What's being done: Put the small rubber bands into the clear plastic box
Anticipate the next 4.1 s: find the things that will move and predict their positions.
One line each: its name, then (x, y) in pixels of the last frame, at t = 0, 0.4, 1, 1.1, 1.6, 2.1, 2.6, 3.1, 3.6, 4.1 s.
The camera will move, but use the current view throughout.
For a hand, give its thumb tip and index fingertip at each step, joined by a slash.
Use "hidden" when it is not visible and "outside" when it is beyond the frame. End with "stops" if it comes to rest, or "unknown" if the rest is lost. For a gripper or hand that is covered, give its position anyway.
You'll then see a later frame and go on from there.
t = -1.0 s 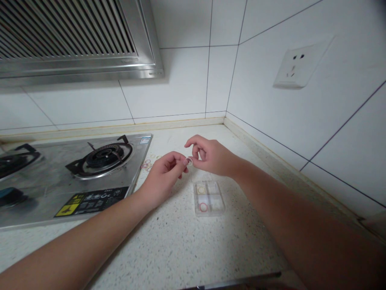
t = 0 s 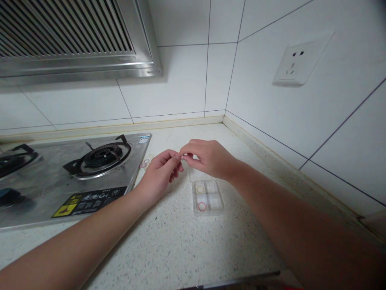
right hand: (186, 159)/(180, 157) (183, 156)/(184, 155) (184, 155)/(188, 157) stops

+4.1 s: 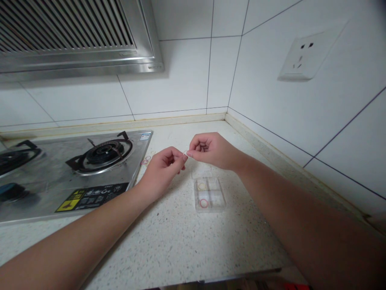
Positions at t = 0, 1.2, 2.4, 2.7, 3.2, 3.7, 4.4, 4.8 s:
pale pink rubber band: (186, 154) (211, 186) stops
pale translucent rubber band: hidden hidden hidden hidden hidden hidden (161, 158) (177, 156)
left hand: (188, 156)/(184, 162) (186, 158)/(187, 167) (182, 169)/(181, 171) (177, 163)/(176, 164) (159, 155)/(161, 150) (159, 159)/(159, 160) (160, 156)/(158, 157) (178, 152)/(177, 155)
right hand: (187, 157)/(192, 155) (213, 185)/(216, 182) (205, 151)/(207, 154) (206, 150)/(209, 152) (208, 145)/(212, 148) (208, 146)/(211, 150) (207, 149)/(209, 151) (196, 154)/(198, 156)

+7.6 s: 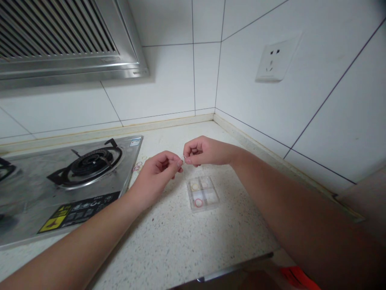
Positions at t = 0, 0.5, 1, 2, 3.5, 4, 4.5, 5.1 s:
pale translucent rubber band: (183, 160) (183, 160) (185, 158) (204, 150) (199, 161) (198, 163) (198, 167) (199, 167)
left hand: (183, 161)/(181, 165) (181, 160)/(180, 163) (183, 161)/(183, 171) (192, 152)/(193, 163) (197, 167)/(196, 163) (198, 168)/(196, 169) stops
right hand: (185, 164)/(188, 163) (184, 165)/(187, 164) (190, 159)/(192, 159) (206, 153)/(209, 153) (203, 164)/(204, 164) (202, 165)/(203, 166) (200, 165)/(204, 173) (201, 167)/(203, 170)

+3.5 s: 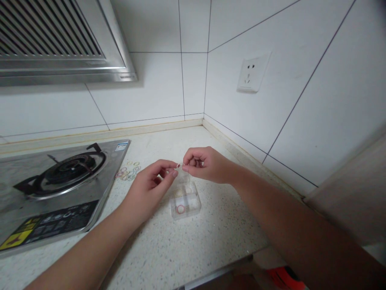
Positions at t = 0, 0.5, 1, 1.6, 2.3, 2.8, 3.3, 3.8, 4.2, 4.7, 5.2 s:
right hand: (183, 170)/(186, 169) (182, 170)/(185, 171) (181, 171)/(186, 178) (181, 173)/(185, 175) stops

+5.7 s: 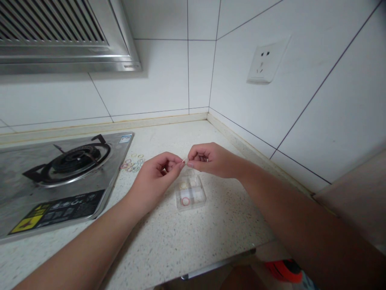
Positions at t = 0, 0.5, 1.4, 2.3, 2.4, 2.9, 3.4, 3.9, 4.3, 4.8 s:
pale translucent rubber band: (185, 161) (185, 162) (195, 164) (196, 181) (196, 183) hidden hidden hidden hidden hidden
left hand: (185, 164)/(183, 166) (186, 164)/(185, 166) (176, 163)/(178, 166) (171, 163)/(173, 164) (171, 164)/(174, 166) (159, 160)/(160, 159) (143, 160)/(140, 157) (142, 165)/(142, 164) (141, 165)/(140, 166) (143, 163)/(142, 161)
right hand: (187, 165)/(191, 165) (188, 163)/(190, 162) (199, 164)/(200, 162) (198, 180)/(200, 178) (198, 182)/(200, 180) (196, 168)/(200, 169) (198, 166)/(201, 167) stops

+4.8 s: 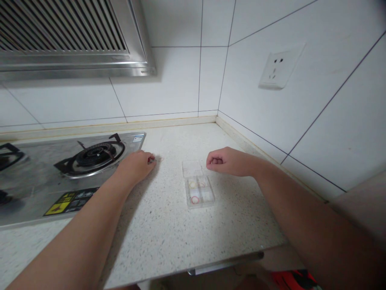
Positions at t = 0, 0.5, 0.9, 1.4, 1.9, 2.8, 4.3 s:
pale bluish-white rubber band: hidden (159, 158) (168, 156) (180, 156) (194, 165) (197, 163) (196, 161)
left hand: (155, 162)/(153, 160) (156, 162)/(154, 163) (167, 157)/(164, 160) (182, 158)/(178, 159) (195, 165)/(192, 167) stops
right hand: (209, 169)/(211, 170) (209, 168)/(210, 169) (209, 169)/(210, 170) (207, 169)/(208, 170) (196, 176)/(196, 171) (199, 162)/(202, 163) (199, 163)/(201, 163)

